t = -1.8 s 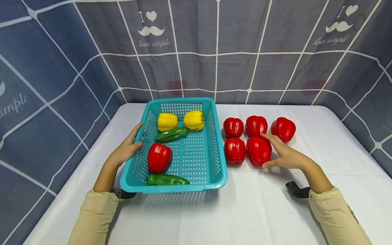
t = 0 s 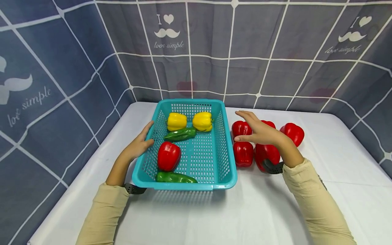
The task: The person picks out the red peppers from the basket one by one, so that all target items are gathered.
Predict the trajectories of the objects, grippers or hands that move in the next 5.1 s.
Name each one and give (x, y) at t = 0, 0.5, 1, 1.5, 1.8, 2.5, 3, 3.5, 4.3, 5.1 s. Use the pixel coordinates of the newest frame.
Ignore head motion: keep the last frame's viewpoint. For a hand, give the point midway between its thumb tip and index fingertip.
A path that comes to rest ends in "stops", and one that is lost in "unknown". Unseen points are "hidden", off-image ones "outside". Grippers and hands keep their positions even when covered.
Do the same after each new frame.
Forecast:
red bell pepper: (169, 157) (169, 157) (169, 157) (169, 157) (169, 157) (168, 156) (167, 156) (166, 154) (174, 147) (197, 135)
right hand: (235, 126) (212, 115) (180, 118) (166, 137) (164, 147) (163, 155) (161, 157) (160, 156) (169, 148) (191, 137)

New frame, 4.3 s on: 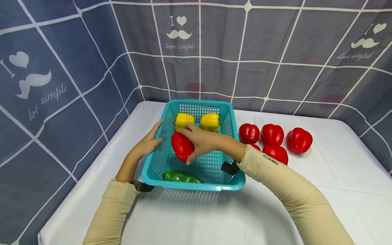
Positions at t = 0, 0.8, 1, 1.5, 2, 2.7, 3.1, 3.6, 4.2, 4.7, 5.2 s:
red bell pepper: (183, 147) (206, 136) (216, 136) (238, 134) (254, 134) (291, 142) (307, 152) (305, 159) (302, 163) stops
right hand: (179, 147) (202, 137) (212, 136) (235, 134) (252, 133) (289, 141) (307, 151) (306, 160) (304, 163) stops

